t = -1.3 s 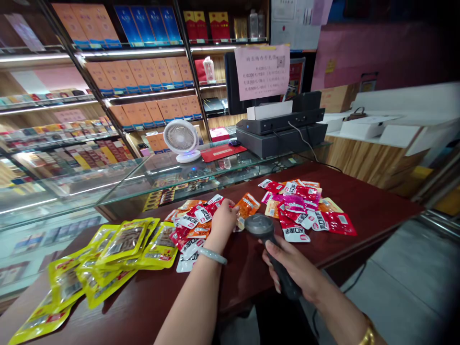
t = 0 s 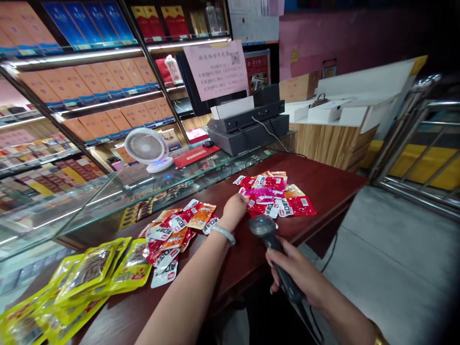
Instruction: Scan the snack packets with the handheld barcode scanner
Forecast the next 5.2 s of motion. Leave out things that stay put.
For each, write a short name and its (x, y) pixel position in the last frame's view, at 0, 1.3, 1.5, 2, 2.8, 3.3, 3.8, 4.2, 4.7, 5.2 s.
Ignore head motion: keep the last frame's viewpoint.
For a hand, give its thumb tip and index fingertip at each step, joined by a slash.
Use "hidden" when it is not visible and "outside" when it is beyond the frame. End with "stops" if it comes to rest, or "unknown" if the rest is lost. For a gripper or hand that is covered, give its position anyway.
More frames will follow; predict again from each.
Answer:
handheld barcode scanner: (274, 250) (269, 252) (271, 252) (253, 250) (257, 252) (267, 248) (256, 249) (249, 251) (253, 236) (255, 232)
red and white snack packet: hidden (259, 215) (258, 215) (230, 220) (209, 224) (195, 226) (195, 226) hidden hidden hidden
orange snack packet: hidden (252, 205) (252, 205) (252, 205) (252, 205) (256, 207) (241, 214) (189, 220) (190, 216) (190, 216)
left hand: (247, 200)/(245, 204) (244, 215)/(240, 217) (244, 214)/(241, 217) (222, 216)/(225, 216) (225, 206)/(220, 206) (245, 204)/(240, 204) (229, 212)/(227, 211) (181, 208)/(178, 210) (230, 200)/(226, 199) (244, 196)/(234, 192)
right hand: (266, 248)/(265, 244) (261, 248)/(263, 254) (264, 246)/(265, 253) (245, 246)/(247, 251) (251, 245)/(250, 249) (261, 241)/(262, 246) (249, 241)/(251, 250) (242, 244)/(242, 247) (247, 230)/(248, 235) (251, 223)/(251, 230)

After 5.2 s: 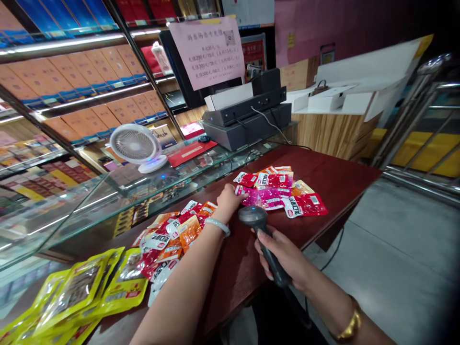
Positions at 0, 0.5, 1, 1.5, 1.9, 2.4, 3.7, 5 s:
handheld barcode scanner: (263, 240) (264, 240) (263, 244) (277, 246) (297, 234) (285, 234) (261, 220) (266, 230)
magenta snack packet: (253, 196) (225, 214) (197, 223) (191, 223) stops
magenta snack packet: (273, 198) (273, 198) (273, 198) (273, 198) (270, 195) (257, 217) (235, 210) (235, 210)
red and white snack packet: (246, 179) (246, 179) (246, 179) (246, 179) (246, 179) (246, 179) (249, 180) (220, 219)
left hand: (246, 195)/(234, 191) (223, 209)/(213, 204) (195, 207)/(192, 206) (242, 204)/(239, 205) (271, 197)/(256, 197) (256, 218)/(245, 215) (243, 180)/(244, 170) (227, 210)/(221, 199)
right hand: (258, 230)/(258, 237) (260, 231)/(258, 235) (259, 238)/(261, 244) (269, 242)/(271, 245) (288, 231)/(290, 238) (276, 229)/(276, 230) (254, 213)/(257, 219) (258, 224)/(259, 228)

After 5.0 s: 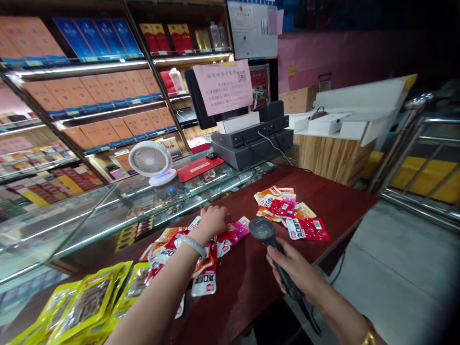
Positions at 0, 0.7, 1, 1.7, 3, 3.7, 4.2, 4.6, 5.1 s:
handheld barcode scanner: (274, 251) (293, 253) (288, 254) (284, 257) (280, 253) (310, 260) (336, 269) (315, 271) (287, 262)
red and white snack packet: (278, 206) (267, 207) (251, 218) hidden hidden hidden hidden hidden hidden
orange snack packet: hidden (276, 204) (276, 204) (276, 204) (235, 226) (238, 238) (238, 238) (238, 238) hidden
red and white snack packet: (308, 229) (308, 229) (308, 229) (308, 229) (308, 229) (314, 228) (300, 232) (277, 240) (240, 227)
left hand: (234, 228)/(228, 216) (260, 204)/(253, 202) (243, 214)/(236, 210) (251, 215)/(245, 211) (225, 233)/(220, 223) (283, 228)/(284, 224) (298, 240)/(290, 225) (279, 248)/(266, 234) (238, 235)/(227, 226)
right hand: (267, 245)/(267, 249) (286, 247)/(286, 253) (280, 248)/(281, 254) (277, 252)/(277, 256) (274, 245)/(274, 251) (303, 255)/(301, 261) (329, 264)/(329, 274) (312, 266)/(308, 271) (283, 257)/(280, 259)

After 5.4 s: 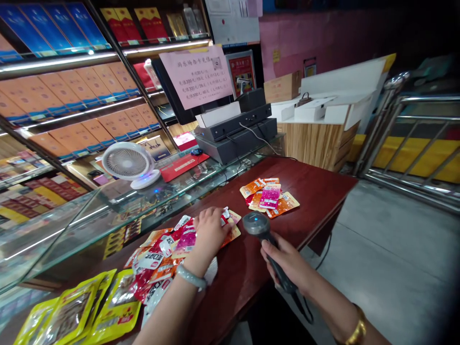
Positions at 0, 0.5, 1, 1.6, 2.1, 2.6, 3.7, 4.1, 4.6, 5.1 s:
handheld barcode scanner: (267, 246) (290, 247) (282, 241) (256, 245) (274, 244) (284, 246) (264, 234) (268, 235) (265, 241) (256, 252)
red and white snack packet: (226, 222) (212, 229) (212, 229) hidden hidden hidden hidden hidden hidden hidden
magenta snack packet: (270, 196) (270, 196) (250, 225) (211, 229) stops
orange snack packet: hidden hidden (258, 203) (258, 203) (258, 203) (253, 208) (237, 233) stops
orange snack packet: (251, 189) (251, 189) (251, 189) (251, 189) (251, 189) (251, 189) (251, 189) (255, 185) (241, 203) (231, 213)
left hand: (230, 221)/(224, 213) (271, 202)/(257, 198) (247, 231)/(239, 221) (210, 235)/(204, 225) (252, 210)/(244, 208) (245, 208)/(241, 208) (237, 199)/(232, 196) (251, 190)/(246, 184) (232, 197)/(230, 204) (222, 207)/(220, 212)
right hand: (261, 240)/(261, 243) (283, 240)/(284, 248) (276, 234)/(277, 243) (251, 237)/(253, 244) (267, 235)/(269, 244) (276, 237)/(278, 243) (258, 227)/(258, 233) (263, 226)/(263, 234) (259, 234)/(260, 239) (250, 245)/(251, 250)

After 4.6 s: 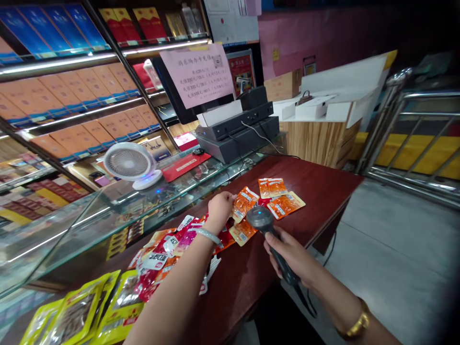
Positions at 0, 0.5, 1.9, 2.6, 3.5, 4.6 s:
handheld barcode scanner: (271, 241) (263, 251) (280, 242) (310, 253) (276, 246) (295, 245)
orange snack packet: (244, 202) (235, 213) (234, 240) hidden hidden hidden
red and white snack packet: (263, 202) (263, 202) (242, 219) (233, 219) hidden hidden
orange snack packet: (285, 204) (285, 204) (285, 204) (286, 202) (229, 224) hidden
orange snack packet: (275, 188) (275, 188) (275, 188) (275, 188) (275, 188) (264, 203)
left hand: (235, 197)/(233, 203) (226, 206)/(224, 211) (238, 228)/(232, 211) (274, 214)/(265, 203) (225, 227)/(218, 214) (252, 204)/(251, 206)
right hand: (265, 233)/(265, 238) (257, 244)/(257, 250) (275, 235)/(275, 242) (306, 245)/(303, 248) (271, 240)/(272, 247) (289, 235)/(290, 244)

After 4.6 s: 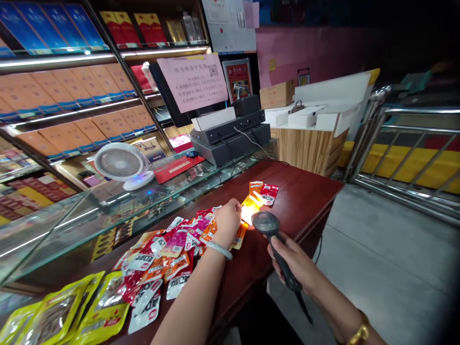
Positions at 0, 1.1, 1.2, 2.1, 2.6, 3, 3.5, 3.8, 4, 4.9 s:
handheld barcode scanner: (276, 245) (290, 232) (291, 229) (262, 237) (283, 235) (272, 238) (217, 269) (194, 280) (194, 283) (225, 278)
orange snack packet: (251, 206) (212, 225) (212, 225) hidden hidden hidden hidden hidden hidden hidden
red and white snack packet: (268, 195) (268, 195) (270, 192) (220, 213) (208, 221) hidden hidden hidden hidden hidden
orange snack packet: (255, 188) (255, 188) (255, 188) (255, 188) (260, 190) (245, 201) (192, 227) (181, 238) (183, 238) hidden
left hand: (240, 207)/(240, 209) (267, 200)/(258, 195) (264, 206)/(256, 199) (217, 219)/(212, 213) (262, 196)/(249, 191) (237, 202)/(232, 201) (184, 230)/(181, 228) (174, 243)/(171, 237) (176, 245)/(174, 240) (211, 235)/(210, 215)
right hand: (270, 236)/(272, 245) (284, 222)/(284, 231) (285, 219)/(284, 228) (258, 229)/(259, 238) (279, 228)/(279, 237) (266, 231)/(267, 239) (213, 261)/(216, 268) (189, 277)/(194, 278) (189, 285)/(195, 278) (217, 284)/(220, 284)

